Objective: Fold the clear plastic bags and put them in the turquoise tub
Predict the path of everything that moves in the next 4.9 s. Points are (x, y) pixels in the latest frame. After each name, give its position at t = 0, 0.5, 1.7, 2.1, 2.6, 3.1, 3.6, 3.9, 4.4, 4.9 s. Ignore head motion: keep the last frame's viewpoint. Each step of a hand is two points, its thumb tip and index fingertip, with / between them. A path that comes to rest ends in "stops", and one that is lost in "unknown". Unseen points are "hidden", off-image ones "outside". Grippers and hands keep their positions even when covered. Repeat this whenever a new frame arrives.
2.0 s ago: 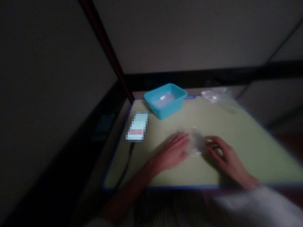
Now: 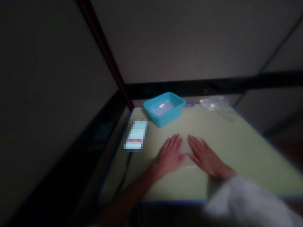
folded clear plastic bag: (186, 150) (187, 151) (188, 153) (191, 156) (194, 178) (181, 162) (183, 160) stops
left hand: (186, 156)/(183, 141) (178, 165)/(181, 151) (191, 184)/(191, 183) (192, 178)/(195, 181) (169, 158)/(169, 159) (181, 136)/(178, 138) (171, 150)/(174, 145) (162, 151)/(166, 148) (171, 161)/(178, 152) (171, 163)/(177, 155)
right hand: (189, 156)/(187, 139) (204, 165)/(196, 158) (207, 156)/(200, 150) (212, 157)/(206, 154) (220, 165)/(216, 168) (201, 163)/(205, 163) (198, 169)/(187, 145) (197, 170)/(186, 143) (205, 179)/(195, 165) (204, 176)/(198, 173)

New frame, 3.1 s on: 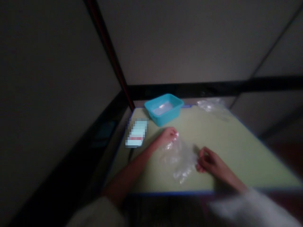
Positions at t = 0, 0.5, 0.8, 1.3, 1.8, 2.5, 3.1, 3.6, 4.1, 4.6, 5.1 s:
folded clear plastic bag: (179, 159) (181, 157) (179, 157) (182, 156) (181, 156) (180, 150) (180, 149) (180, 147) stops
left hand: (180, 135)/(177, 137) (170, 147)/(172, 143) (162, 149)/(165, 146) (170, 158)/(176, 149) (170, 160)/(176, 152) (186, 169)/(189, 166) (164, 152)/(167, 151) (164, 152)/(165, 144) (164, 153)/(165, 143) (172, 140)/(172, 142) (167, 138)/(169, 141)
right hand: (198, 159)/(202, 160) (195, 166)/(185, 143) (195, 167)/(185, 141) (201, 175)/(192, 162) (201, 171)/(195, 169) (200, 170)/(195, 165) (196, 152)/(199, 157) (190, 143)/(196, 147) (193, 145)/(192, 138) stops

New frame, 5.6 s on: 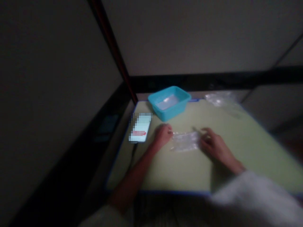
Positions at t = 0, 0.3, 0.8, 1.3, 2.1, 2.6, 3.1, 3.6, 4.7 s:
folded clear plastic bag: (185, 141) (186, 142) (190, 140) (186, 141) (187, 151) (187, 149) (187, 149) (187, 150) (188, 145)
left hand: (169, 133)/(171, 132) (175, 132)/(178, 130) (189, 146)/(190, 134) (182, 148)/(179, 133) (182, 155)/(179, 140) (189, 162)/(183, 144) (187, 168)/(186, 155) (181, 162)/(185, 154) (178, 148)/(175, 132)
right hand: (201, 141)/(200, 132) (202, 142)/(197, 133) (193, 148)/(192, 133) (193, 147)/(192, 133) (203, 165)/(198, 163) (201, 164)/(196, 162) (200, 162)/(196, 160) (201, 163)/(195, 161) (196, 138)/(195, 135)

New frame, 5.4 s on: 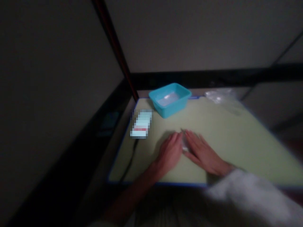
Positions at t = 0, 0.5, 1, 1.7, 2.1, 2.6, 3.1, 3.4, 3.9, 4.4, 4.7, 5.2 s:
folded clear plastic bag: (184, 143) (186, 146) (187, 146) (188, 141) (190, 134) (194, 126) (200, 125) (220, 113) (204, 124) (200, 127) (197, 127) (196, 128)
turquoise plastic tub: (170, 100) (170, 100) (170, 100) (170, 100) (170, 100) (170, 100) (170, 98) (182, 106) (199, 127) stops
left hand: (181, 144)/(182, 133) (189, 156)/(186, 140) (189, 156)/(186, 140) (184, 150)/(187, 141) (182, 137)/(183, 139) (161, 110)/(159, 115) (162, 107)/(159, 109) (165, 120)/(163, 121) (174, 136)/(173, 138) (175, 137)/(172, 139) stops

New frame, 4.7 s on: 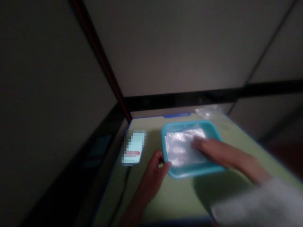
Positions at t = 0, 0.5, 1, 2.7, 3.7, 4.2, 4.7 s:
folded clear plastic bag: (192, 146) (191, 147) (190, 150) (166, 122) stops
turquoise plastic tub: (193, 149) (194, 149) (198, 152) (166, 122) stops
large clear plastic bag: (216, 116) (216, 116) (216, 116) (206, 124) (195, 179) (193, 178) (186, 180)
left hand: (170, 162)/(168, 163) (170, 163)/(168, 164) (173, 167)/(170, 169) (163, 138)/(157, 137) (165, 151)/(166, 142) (195, 176)/(186, 154) (182, 170)/(169, 156)
right hand: (199, 149)/(193, 151) (202, 160)/(202, 161) (200, 159)/(192, 158) (211, 136)/(208, 134) (211, 157)/(206, 150) (202, 177)/(194, 156) (202, 200)/(200, 192)

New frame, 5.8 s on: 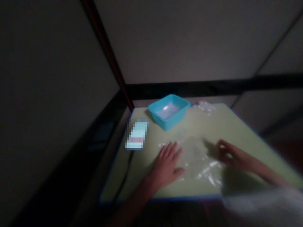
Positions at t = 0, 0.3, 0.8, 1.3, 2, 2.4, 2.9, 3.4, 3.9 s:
large clear plastic bag: (194, 160) (190, 158) (195, 158) (195, 156) (195, 153) (194, 154) (194, 152) (190, 152) (191, 152)
left hand: (185, 172)/(183, 151) (185, 164)/(180, 146) (183, 163)/(179, 146) unknown
right hand: (219, 158)/(219, 153) (198, 152)/(192, 142) (207, 144)/(206, 141) unknown

